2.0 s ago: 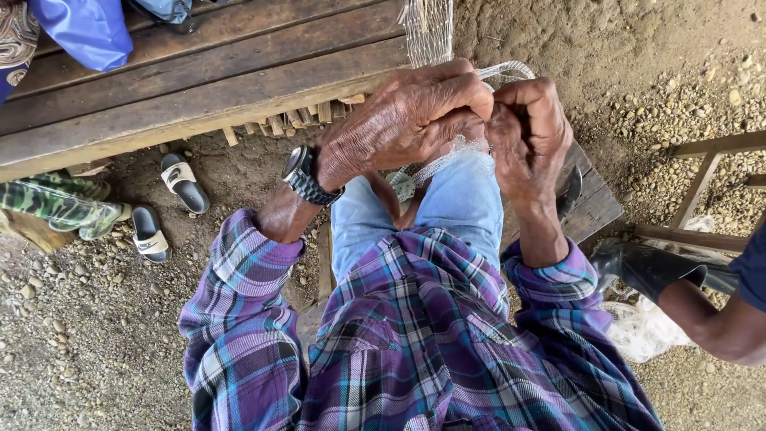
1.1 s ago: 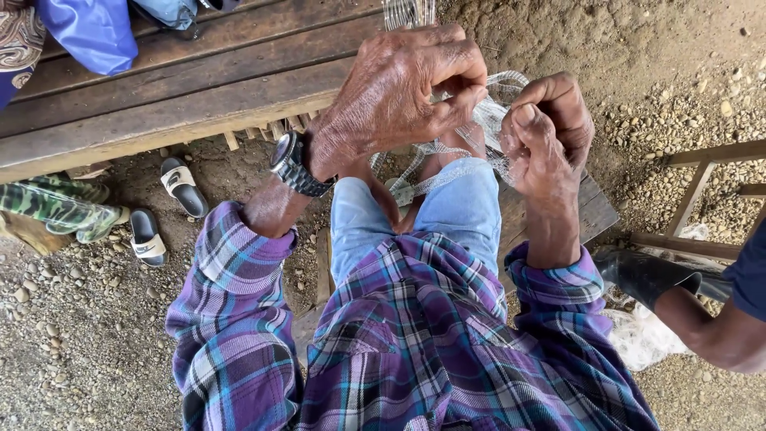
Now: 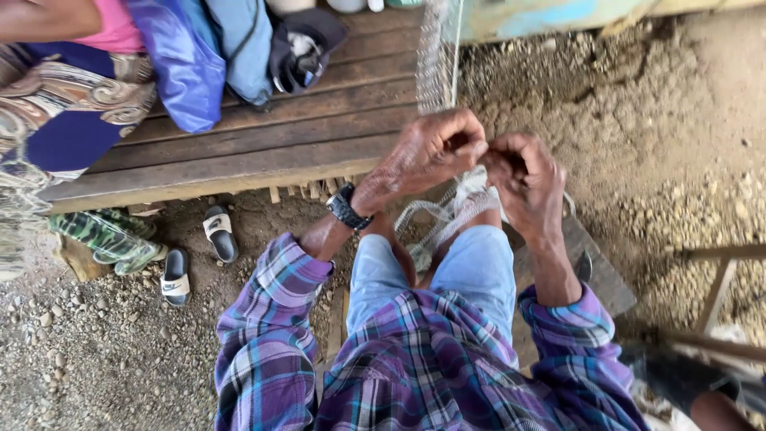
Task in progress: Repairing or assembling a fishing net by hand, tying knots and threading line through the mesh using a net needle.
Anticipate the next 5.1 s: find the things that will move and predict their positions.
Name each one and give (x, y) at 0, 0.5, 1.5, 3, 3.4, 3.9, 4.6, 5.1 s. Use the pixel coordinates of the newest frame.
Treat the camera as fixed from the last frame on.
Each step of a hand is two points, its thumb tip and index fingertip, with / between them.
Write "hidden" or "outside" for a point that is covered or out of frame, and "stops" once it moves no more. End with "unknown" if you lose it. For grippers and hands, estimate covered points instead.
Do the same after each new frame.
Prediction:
white mesh fishing net: (469, 182) (472, 185) (494, 160) (482, 151) (497, 142) (505, 112) (488, 131) (488, 130)
left hand: (480, 147)/(481, 146) (483, 152)/(492, 149) (482, 120)/(504, 125) (489, 108)/(499, 111) (505, 92)/(506, 99) (487, 59)/(501, 74) (494, 65)/(485, 73) (500, 81)/(493, 89)
right hand: (490, 152)/(498, 145) (499, 152)/(505, 152) (538, 135)/(534, 137) (514, 116)/(511, 122) (529, 108)/(524, 111) (549, 81)/(546, 87) (501, 92)/(502, 89) (519, 87)/(517, 92)

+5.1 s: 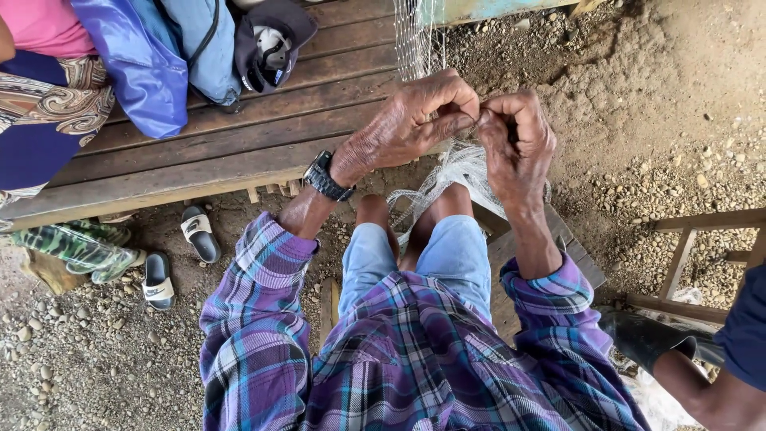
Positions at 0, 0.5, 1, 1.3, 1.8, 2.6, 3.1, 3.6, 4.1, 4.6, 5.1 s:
white mesh fishing net: (464, 156) (466, 148) (471, 137) (465, 135) (461, 141) (463, 145) (471, 131) (475, 123) (458, 130) (461, 129) (473, 130)
left hand: (473, 115)/(467, 122) (463, 105)/(464, 114) (454, 80)/(460, 100) (472, 74)/(451, 98) (469, 85)/(462, 93) (445, 97)/(467, 112) (461, 68)/(474, 78) (452, 69)/(461, 80) (474, 60)/(461, 73) (470, 85)/(475, 84) (474, 72)/(480, 89)
right hand: (492, 110)/(491, 113) (492, 117)/(492, 112) (505, 102)/(502, 104) (497, 104)/(496, 100) (490, 104)/(485, 97) (495, 98)/(494, 102) (503, 100)/(503, 95) (511, 89)/(511, 90) (486, 90)/(482, 80) (496, 82)/(493, 78) (507, 79)/(502, 81)

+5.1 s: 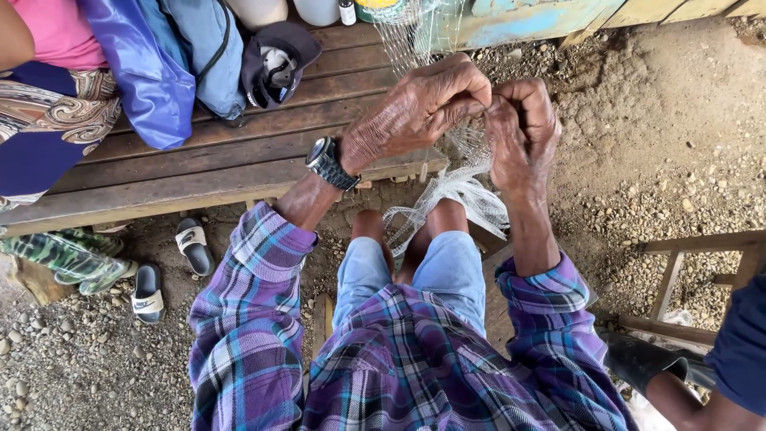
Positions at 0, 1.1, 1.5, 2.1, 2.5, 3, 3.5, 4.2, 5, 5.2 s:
white mesh fishing net: (469, 146) (462, 133) (467, 140) (466, 136) (474, 132) (471, 109) (465, 113) (462, 123) (469, 118) (470, 118)
left hand: (471, 93)/(476, 108) (453, 69)/(454, 83) (460, 72)/(453, 85) (477, 89)/(476, 90) (473, 77)/(484, 88) (449, 47)/(468, 59) (460, 45)/(463, 56) (467, 57)/(456, 65) (475, 70)/(484, 77) (479, 67)/(481, 67)
right hand: (501, 100)/(496, 102) (499, 104)/(493, 101) (483, 88)/(479, 93) (501, 88)/(496, 88) (505, 83)/(502, 87) (506, 88)/(504, 90) (496, 87)/(495, 90) (487, 71)/(482, 84) (504, 84)/(497, 91) (496, 82)/(495, 83)

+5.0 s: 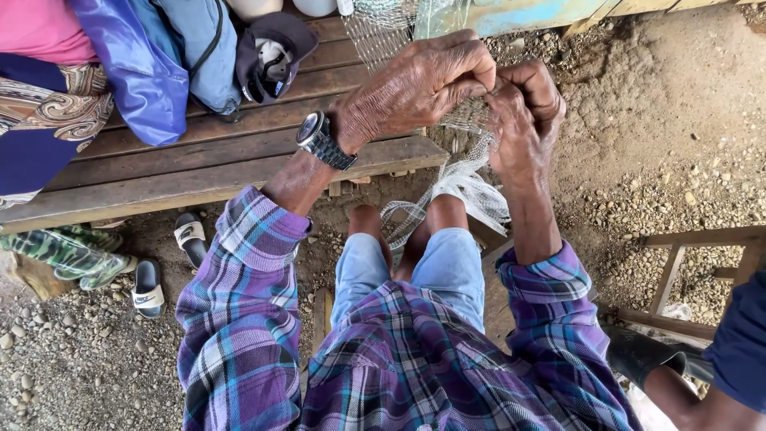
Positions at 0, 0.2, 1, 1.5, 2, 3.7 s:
white mesh fishing net: (469, 125) (470, 124) (466, 116) (453, 121) (460, 121) (454, 114)
left hand: (475, 75)/(485, 84) (479, 72)/(482, 71) (448, 49)/(455, 57) (462, 38)/(440, 53) (468, 50)/(449, 52) (461, 59)/(459, 81)
right hand: (505, 89)/(499, 95) (497, 86)/(496, 86) (510, 86)/(502, 86) (478, 86)/(476, 98) (484, 64)/(477, 68) (487, 94)/(486, 94)

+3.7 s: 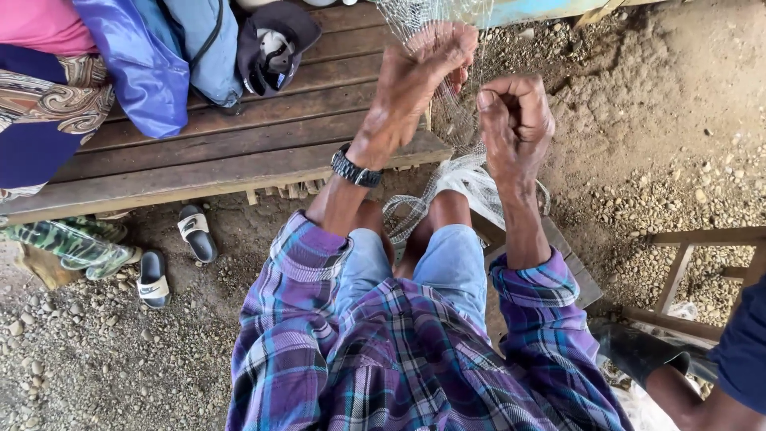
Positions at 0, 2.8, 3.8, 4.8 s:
white mesh fishing net: (457, 114) (416, 162) (275, 45) (353, 72)
wooden net needle: hidden hidden (481, 124) (415, 169)
right hand: (492, 93)/(491, 92) (574, 189)/(577, 173) (476, 129)/(465, 116) (408, 143)/(405, 140)

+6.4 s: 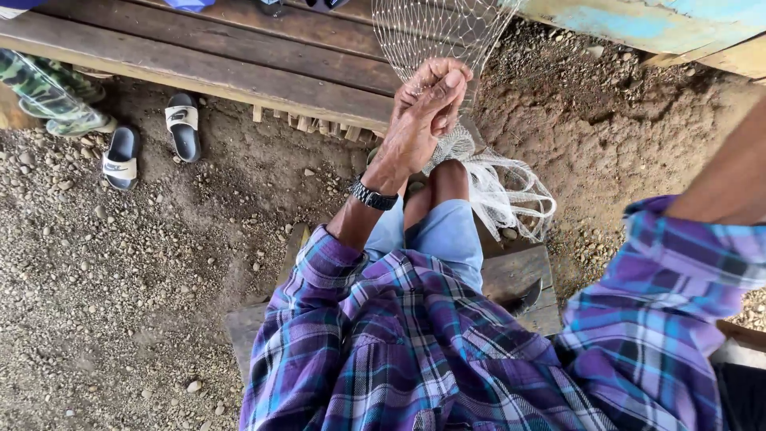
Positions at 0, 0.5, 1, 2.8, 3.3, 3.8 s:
white mesh fishing net: (455, 48) (457, 60) (478, 68) (451, 60) stops
left hand: (454, 82)/(467, 80) (467, 100)/(465, 105) (498, 118)/(500, 98) (472, 106)/(476, 91) (470, 100)/(480, 92) (474, 92)/(464, 105)

